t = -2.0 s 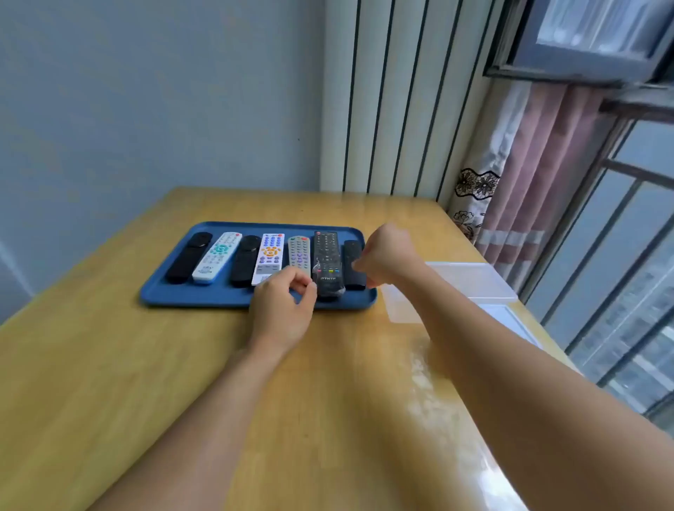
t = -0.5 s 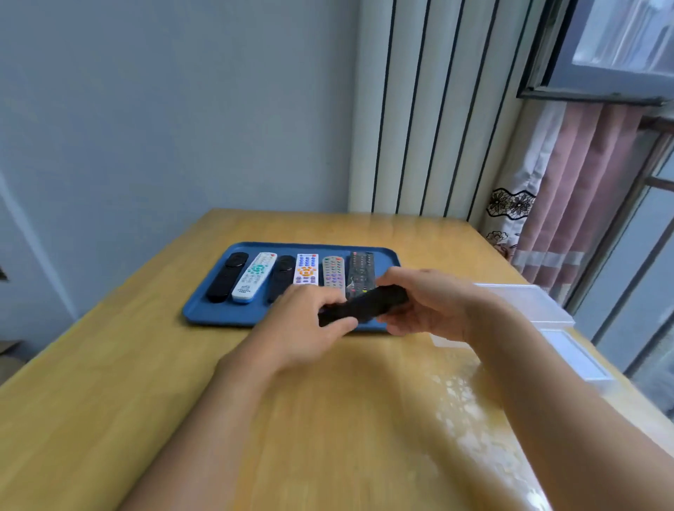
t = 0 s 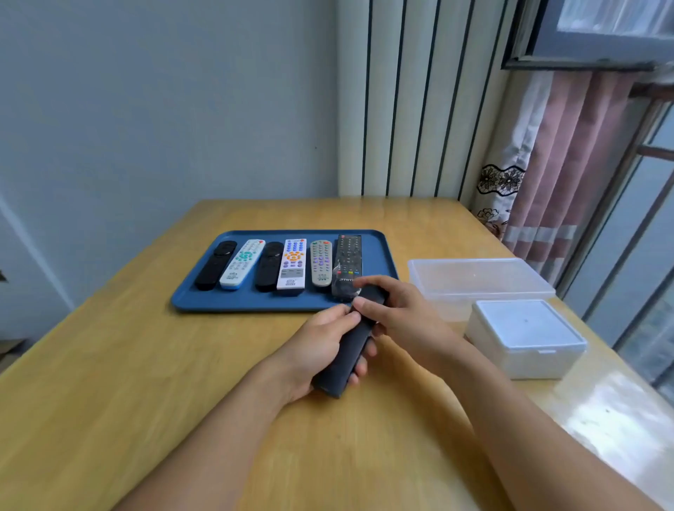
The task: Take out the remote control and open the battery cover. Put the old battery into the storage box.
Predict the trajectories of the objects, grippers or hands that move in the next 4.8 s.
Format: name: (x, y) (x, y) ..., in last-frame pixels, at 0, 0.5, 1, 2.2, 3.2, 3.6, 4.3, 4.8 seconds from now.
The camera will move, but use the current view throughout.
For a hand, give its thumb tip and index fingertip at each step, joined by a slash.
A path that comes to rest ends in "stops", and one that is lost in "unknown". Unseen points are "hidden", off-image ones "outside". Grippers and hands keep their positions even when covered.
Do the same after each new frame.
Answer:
slim black remote control: (351, 342) (356, 339) (312, 332) (81, 362) (196, 283) (357, 326) (336, 334) (344, 325)
wide black battery cover: (370, 298) (373, 299) (360, 344) (371, 349) stops
long clear plastic storage box: (476, 289) (476, 289) (476, 289) (165, 351) (241, 346) stops
blue AAA battery: hidden hidden (314, 290) (75, 311) (202, 263) (260, 278) (341, 300) (349, 306)
blue AAA battery: hidden hidden (322, 290) (88, 310) (212, 266) hidden hidden hidden
left hand: (360, 310)/(372, 326) (360, 310)/(365, 328) (312, 301)/(326, 317) (105, 305)/(118, 332) (202, 280)/(202, 293) (369, 292)/(378, 288) (344, 317)/(352, 315) (350, 313)/(360, 309)
right hand: (354, 299)/(352, 285) (362, 301)/(366, 288) (351, 331)/(356, 327) (162, 372)/(149, 286) (269, 279)/(265, 262) (358, 276)/(364, 268) (355, 290)/(349, 288) (359, 281)/(369, 295)

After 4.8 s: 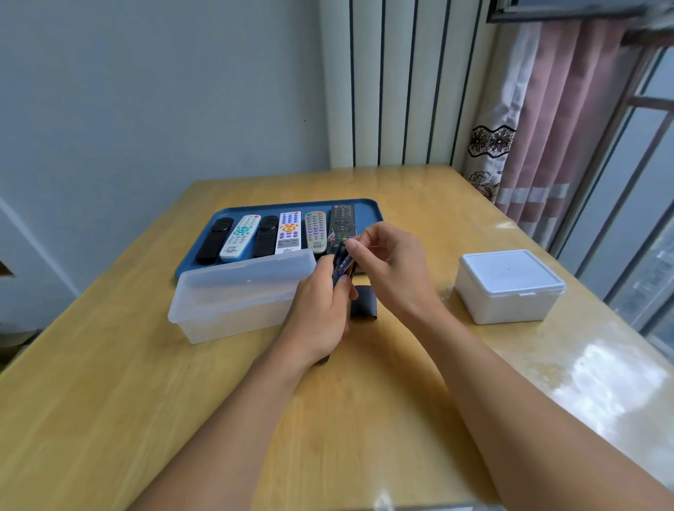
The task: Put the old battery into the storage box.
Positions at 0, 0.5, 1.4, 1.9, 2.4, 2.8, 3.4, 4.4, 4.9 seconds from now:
slim black remote control: (339, 282) (343, 295) (344, 305) (349, 298) (352, 295) (364, 274) (314, 279) (154, 303) (85, 326)
long clear plastic storage box: (245, 296) (245, 296) (245, 296) (245, 296) (245, 296) (245, 296) (245, 296) (220, 303) (171, 306)
blue AAA battery: (342, 264) (363, 240) (367, 272) (370, 290) hidden hidden hidden hidden hidden
blue AAA battery: hidden (351, 256) (357, 266) (363, 273) (360, 253) (371, 255) hidden hidden hidden
left hand: (344, 271)/(353, 267) (341, 264)/(350, 273) (343, 275)/(364, 274) (351, 278)/(367, 280) (359, 264)/(363, 264) (377, 266)/(370, 262) (327, 247)/(327, 251) (206, 337)/(191, 269) (154, 351)/(116, 285)
right hand: (351, 241)/(361, 253) (378, 228)/(388, 230) (349, 278)/(367, 274) (359, 285)/(374, 281) (370, 260)/(349, 251) (366, 262)/(367, 277) (351, 247)/(366, 275) (275, 289)/(305, 273) (242, 221)/(266, 216)

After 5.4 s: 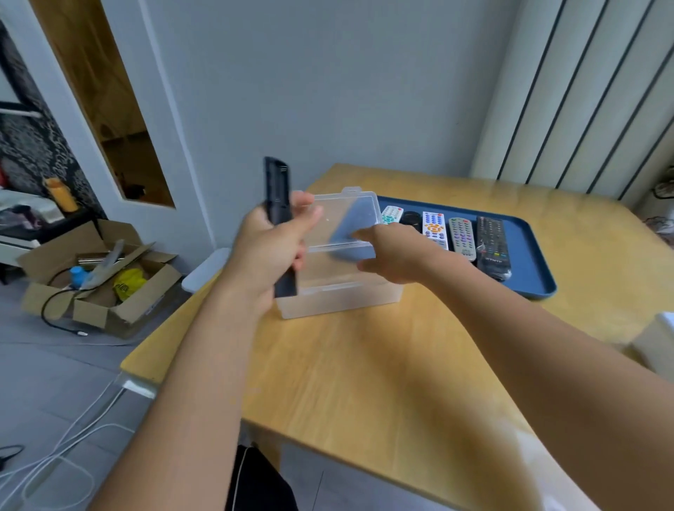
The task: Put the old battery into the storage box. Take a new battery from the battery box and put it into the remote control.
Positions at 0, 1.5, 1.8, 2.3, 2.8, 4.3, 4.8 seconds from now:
slim black remote control: (280, 223) (574, 305) (556, 303) (563, 303) (585, 307) (598, 320) (585, 314)
long clear plastic storage box: (339, 281) (468, 291) stops
small white battery box: (659, 346) outside (641, 326) (649, 328) outside outside outside
left hand: (319, 211)/(311, 207) (646, 329)/(613, 305) (610, 343)/(608, 292) (625, 342)/(608, 292) (654, 366)/(625, 308) (634, 344)/(628, 302) (622, 342)/(625, 280)
right hand: (358, 260)/(354, 235) outside/(665, 309) (609, 331)/(615, 280) (642, 330)/(633, 300) outside outside/(670, 340) (648, 312)/(650, 313)

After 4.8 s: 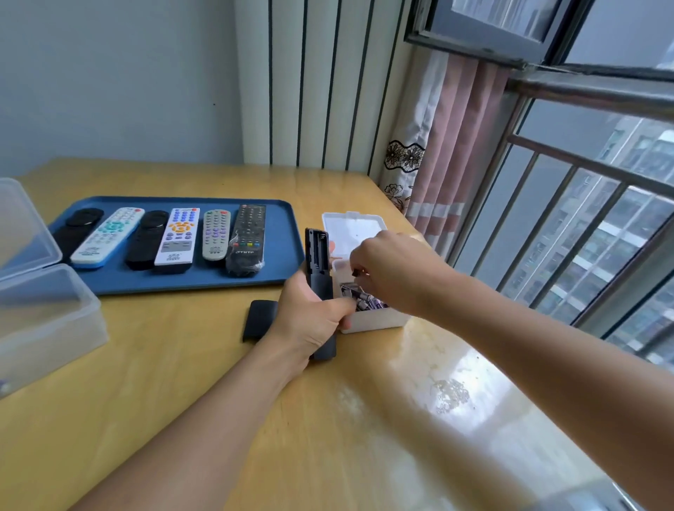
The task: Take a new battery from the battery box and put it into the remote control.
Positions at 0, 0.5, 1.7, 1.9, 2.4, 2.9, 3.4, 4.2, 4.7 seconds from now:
slim black remote control: (320, 290) (317, 287) (222, 272) (233, 288) (254, 304) (257, 302) (250, 305) (243, 286) (250, 292)
black and silver battery: hidden hidden (264, 234) (261, 232) (257, 252) (263, 245) (254, 241) (241, 235) (259, 237)
black and silver battery: hidden hidden hidden (281, 215) (278, 237) (275, 239) (272, 241) (254, 261) (269, 238)
left hand: (350, 306)/(342, 248) (359, 296)/(342, 252) (250, 241)/(255, 248) (260, 249)/(259, 251) (261, 257)/(272, 269) (263, 256)/(277, 264) (259, 253)/(277, 257) (246, 252)/(255, 253) (268, 262)/(276, 255)
right hand: (367, 271)/(368, 272) (361, 280)/(367, 278) (268, 226)/(265, 233) (274, 217)/(271, 217) (262, 240)/(259, 238) (264, 223)/(248, 251) (252, 236)/(247, 251) (249, 258)/(260, 230) (259, 253)/(264, 255)

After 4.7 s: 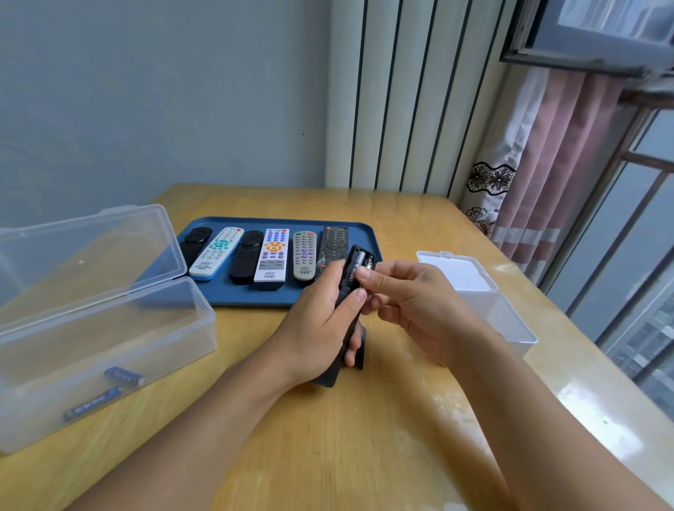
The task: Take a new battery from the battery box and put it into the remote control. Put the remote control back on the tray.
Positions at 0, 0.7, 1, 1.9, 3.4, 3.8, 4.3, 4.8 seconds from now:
slim black remote control: (344, 316) (309, 315) (307, 317) (337, 315) (368, 250) (350, 239) (345, 256) (349, 259)
wide black battery cover: (360, 350) (348, 346) (353, 329) (359, 266) (403, 222) hidden hidden hidden
black and silver battery: (356, 262) (311, 267) (309, 270) hidden hidden hidden hidden hidden
black and silver battery: (366, 264) (322, 269) (319, 272) hidden hidden hidden hidden hidden
plastic-wrapped black remote control: (333, 248) (333, 248) (333, 248) (333, 248) (333, 248) (333, 248) (333, 248) (291, 251)
left hand: (364, 288)/(371, 281) (320, 279)/(327, 285) (318, 278)/(325, 290) (343, 272)/(378, 286) (332, 246)/(351, 260) (264, 309)/(269, 280) (210, 292)/(233, 277) (290, 289)/(285, 279)
right hand: (357, 278)/(359, 281) (334, 339)/(345, 319) (343, 350)/(357, 331) (356, 287)/(360, 246) (411, 225)/(407, 212) (380, 246)/(376, 245) (373, 277)/(365, 276) (314, 273)/(337, 263)

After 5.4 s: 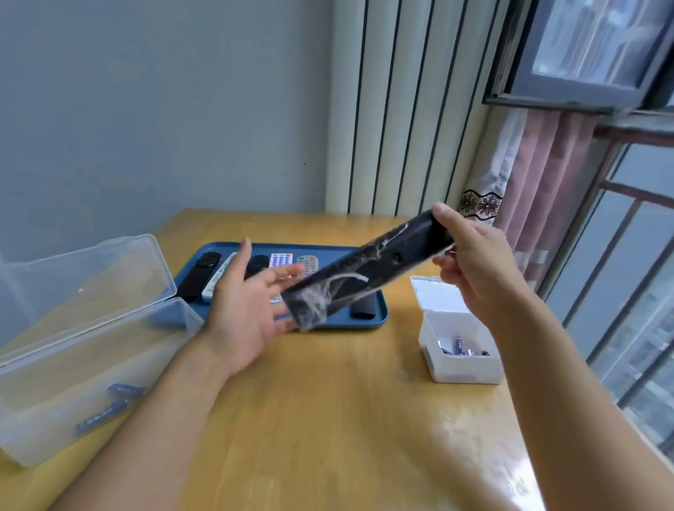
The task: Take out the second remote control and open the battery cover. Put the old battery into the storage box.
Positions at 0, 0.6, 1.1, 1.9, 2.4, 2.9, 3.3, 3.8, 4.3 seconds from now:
plastic-wrapped black remote control: (369, 268) (325, 358) (323, 372) (311, 359) (310, 345) (325, 358) (315, 369) (313, 376) (309, 378)
narrow black battery cover: (419, 241) (349, 301) (350, 317) (364, 309) (352, 376) stops
black and gold battery: hidden hidden hidden (335, 300) (333, 289) (344, 302) (351, 316) (349, 326) (347, 325)
left hand: (257, 240)/(308, 269) (326, 317)/(357, 326) (337, 329)/(343, 338) (326, 308)/(334, 320) (325, 302)/(334, 304) (349, 335)/(357, 303) (342, 345)/(349, 324) (335, 343)/(339, 337) (338, 345)/(339, 333)
right hand: (432, 206)/(424, 234) (343, 323)/(358, 290) (338, 336)/(349, 294) (352, 305)/(349, 316) (357, 314)/(357, 317) (345, 311)/(354, 293) (342, 321)/(355, 322) (345, 329)/(356, 330) (343, 331)/(349, 326)

